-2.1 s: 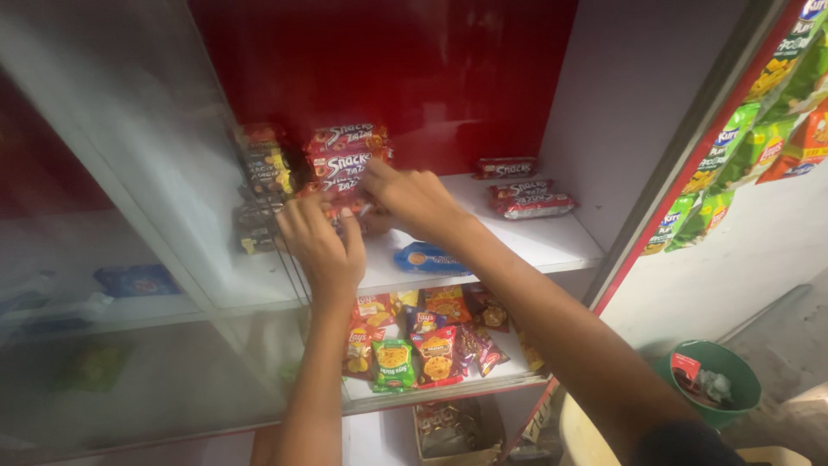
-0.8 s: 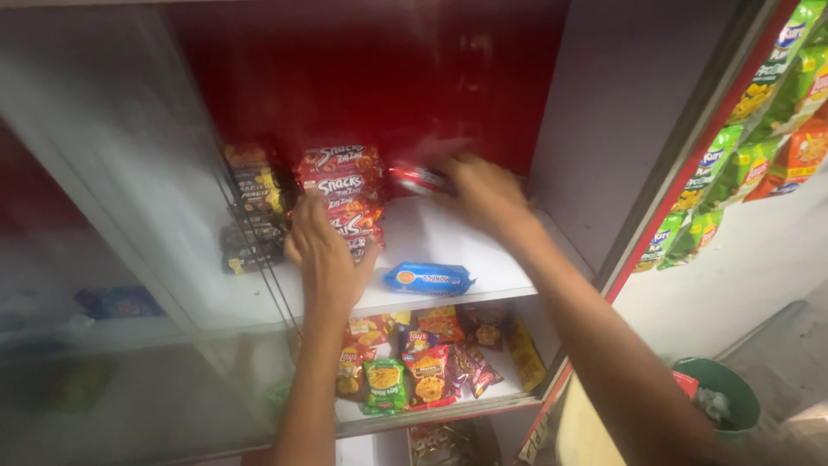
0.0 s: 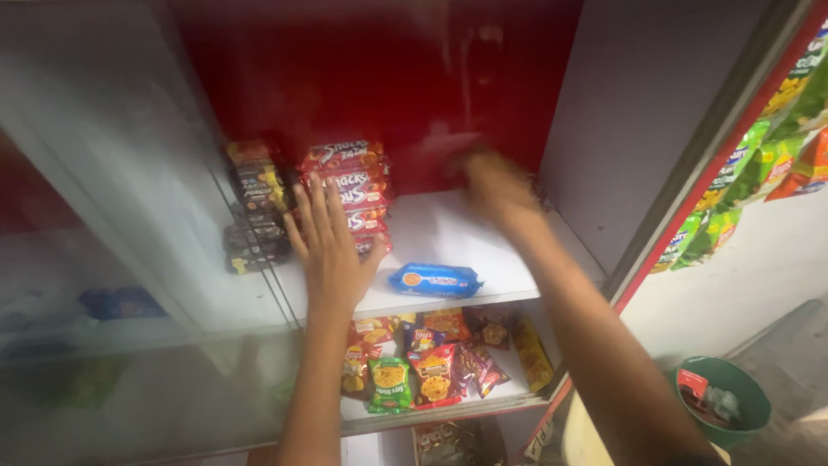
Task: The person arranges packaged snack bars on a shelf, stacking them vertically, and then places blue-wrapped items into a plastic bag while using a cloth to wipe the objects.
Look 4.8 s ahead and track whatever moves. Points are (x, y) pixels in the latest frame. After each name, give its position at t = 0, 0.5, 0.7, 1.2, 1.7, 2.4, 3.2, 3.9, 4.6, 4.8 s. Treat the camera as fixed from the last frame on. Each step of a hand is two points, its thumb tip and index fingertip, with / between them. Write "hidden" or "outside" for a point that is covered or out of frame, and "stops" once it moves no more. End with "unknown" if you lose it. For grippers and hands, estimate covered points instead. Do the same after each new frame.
red Snacks biscuit pack: (515, 197) (510, 198) (504, 193) (397, 142) (328, 169) (326, 181) stops
red Snacks biscuit pack: (504, 177) (504, 177) (504, 177) (504, 177) (504, 177) (481, 186) (407, 133) (324, 159) (308, 161) (308, 161)
light blue Monaco biscuit pack: (436, 280) (436, 280) (436, 280) (436, 280) (436, 280) (436, 280) (436, 280) (436, 280) (424, 271) (420, 254)
left hand: (383, 236)/(326, 183) (385, 237)/(331, 182) (386, 237)/(331, 181) (380, 244)/(322, 184) (388, 245)/(300, 185) (370, 251)/(313, 189) (374, 251)/(310, 194) (373, 255)/(316, 193) (370, 254)/(354, 226) (385, 261)/(378, 250)
right hand: (456, 190)/(453, 168) (520, 197)/(519, 185) (504, 190)/(500, 185) (406, 155)/(410, 134) (335, 180)/(333, 167) (504, 188)/(503, 178) (413, 155)/(423, 134) (346, 174)/(355, 147) (440, 287)/(425, 255) (439, 269)/(429, 240)

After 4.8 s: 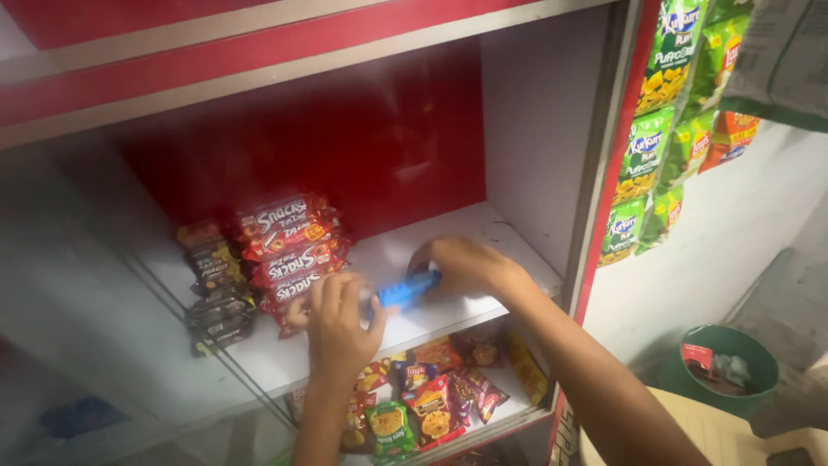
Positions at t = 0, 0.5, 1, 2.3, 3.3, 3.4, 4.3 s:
light blue Monaco biscuit pack: (406, 290) (388, 244) (570, 220) stops
left hand: (375, 298)/(367, 288) (369, 277)/(366, 284) (409, 88)/(424, 99) outside outside outside outside
right hand: (431, 301)/(419, 273) (401, 244)/(413, 222) (471, 23)/(505, 64) outside outside outside outside

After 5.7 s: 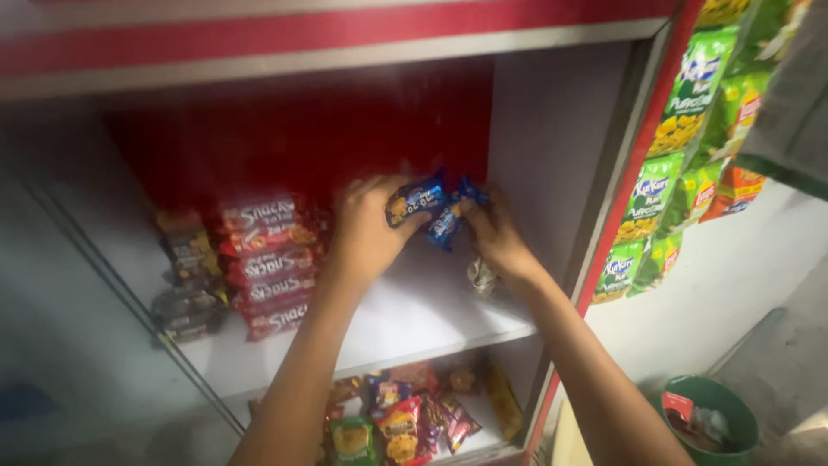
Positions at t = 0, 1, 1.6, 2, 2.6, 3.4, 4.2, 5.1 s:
dark blue cookie pack: (417, 201) (412, 240) (409, 246) (402, 231) (380, 236) (380, 249) hidden (327, 275)
dark blue cookie pack: (453, 216) (448, 238) (448, 236) (453, 242) (417, 233) (413, 238) hidden (367, 257)
clear plastic bag: (485, 28) (485, 28) (485, 28) (485, 28) (485, 28) (485, 28) (485, 28) outside
crumpled white cloth: (483, 273) (458, 290) (462, 284) (459, 286) (442, 275) hidden hidden hidden
left hand: (426, 216)/(417, 180) (415, 253)/(408, 231) (414, 263)/(409, 239) (401, 246)/(395, 222) (377, 257)/(374, 231) (379, 269)/(371, 228) (409, 213)/(412, 187) (441, 22)/(420, 6)
right hand: (467, 204)/(469, 193) (467, 244)/(466, 233) (456, 240)/(455, 228) (470, 253)/(464, 233) (428, 236)/(425, 221) (421, 236)/(421, 230) (380, 181)/(387, 172) (511, 10)/outside

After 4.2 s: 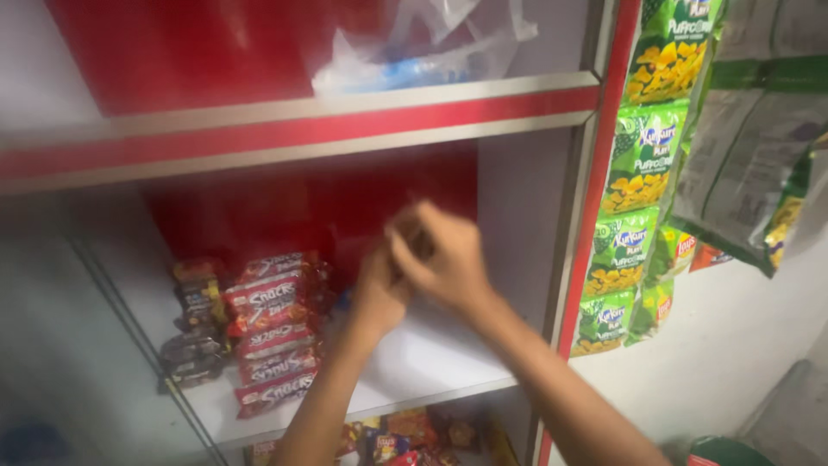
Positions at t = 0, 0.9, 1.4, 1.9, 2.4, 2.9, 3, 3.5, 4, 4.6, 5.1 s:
dark blue cookie pack: hidden (469, 44) (469, 18) (474, 12) outside (407, 300) (411, 329) (404, 355) (419, 354) (407, 364) (411, 363)
clear plastic bag: (420, 54) (490, 47) (470, 65) (458, 85) (458, 85) hidden hidden hidden hidden hidden hidden
crumpled white cloth: hidden hidden hidden hidden (521, 36) (447, 319) (456, 329) (435, 314) (400, 343) (466, 315) (482, 317)
left hand: (421, 265)/(423, 239) (446, 90)/(426, 77) (443, 84)/(438, 42) (448, 78)/(433, 58) (491, 98)/outside (419, 310)/(404, 287) (412, 332)/(400, 305) (418, 364)/(407, 334) (406, 363)/(399, 339) (423, 375)/(408, 351) (427, 372)/(411, 354)
right hand: (394, 236)/(400, 226) (509, 76)/(460, 63) (492, 68)/(448, 53) (474, 76)/(467, 22) outside (445, 255)/(442, 253) (442, 274)/(454, 267) (441, 346)/(437, 315) (421, 385)/(412, 359) (458, 340)/(472, 307) (454, 341)/(465, 309)

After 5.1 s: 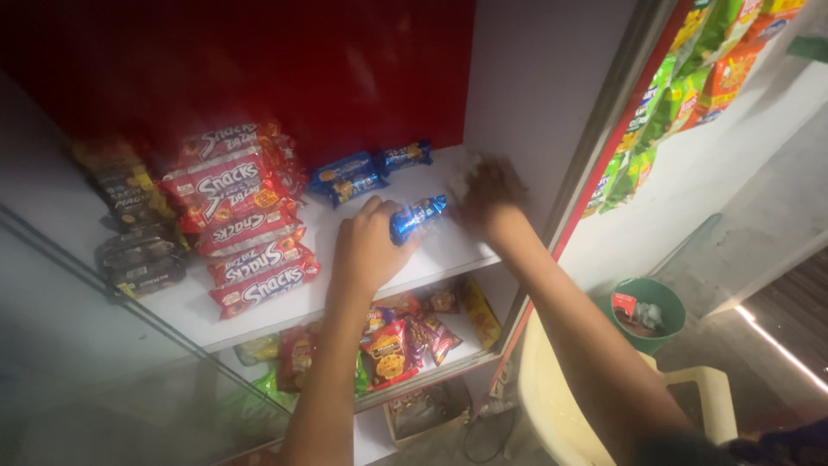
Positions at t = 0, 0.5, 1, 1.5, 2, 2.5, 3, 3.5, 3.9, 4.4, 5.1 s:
dark blue cookie pack: (417, 216) (409, 225) (411, 200) (407, 191) (421, 198) stops
crumpled white cloth: (471, 176) (460, 211) (454, 196) (449, 182) (447, 176) (446, 175) (452, 174) (448, 181) (436, 162) hidden outside
left hand: (421, 231)/(401, 214) (412, 224)/(399, 194) (394, 210)/(399, 189) (393, 205)/(395, 187) (392, 203)/(387, 191) (391, 205)/(388, 191) (390, 204)/(389, 197) (390, 207)/(391, 202) (385, 192)/(386, 178) outside outside
right hand: (442, 202)/(452, 168) (457, 221)/(475, 196) (437, 196)/(436, 167) (444, 180)/(437, 153) (438, 178)/(430, 148) (440, 176)/(431, 154) (449, 178)/(447, 166) (440, 184)/(434, 165) (426, 166)/(429, 147) unknown

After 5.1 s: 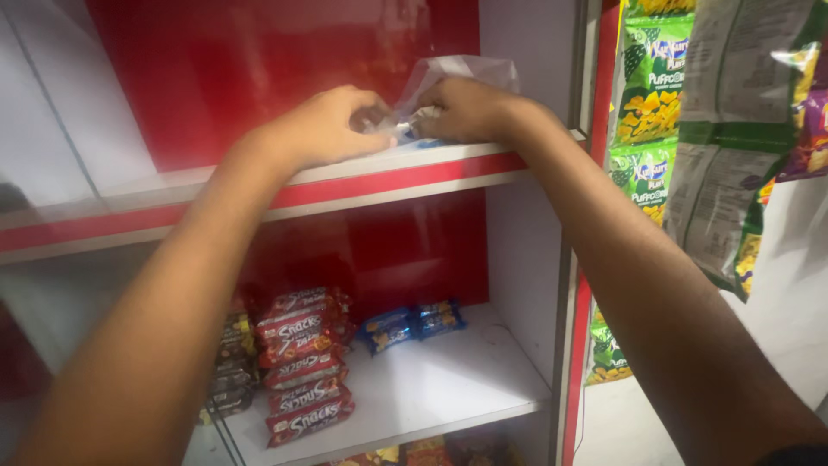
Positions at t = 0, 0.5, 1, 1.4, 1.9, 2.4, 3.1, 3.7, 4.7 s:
dark blue cookie pack: hidden hidden hidden (416, 88) (395, 168) (383, 328) (383, 359) stops
clear plastic bag: (440, 104) (437, 108) (427, 110) (421, 119) (425, 116) hidden hidden hidden hidden
crumpled white cloth: (424, 116) (425, 122) (420, 122) (446, 49) (465, 206) (416, 327) (389, 342) (394, 357) (399, 353)
left hand: (391, 144)/(383, 113) (385, 154)/(374, 113) (385, 155)/(348, 103) (382, 148)/(351, 121) (332, 155)/(356, 147) (392, 338)/(378, 316) (391, 370)/(390, 345) (393, 378)/(388, 348) (392, 379)/(384, 348)
right hand: (419, 125)/(421, 115) (419, 141)/(412, 112) (409, 145)/(411, 121) (422, 67)/(416, 39) (429, 189)/(441, 151) (399, 314)/(408, 326) (397, 360)/(394, 339) (407, 376)/(398, 355) (413, 354)/(409, 331)

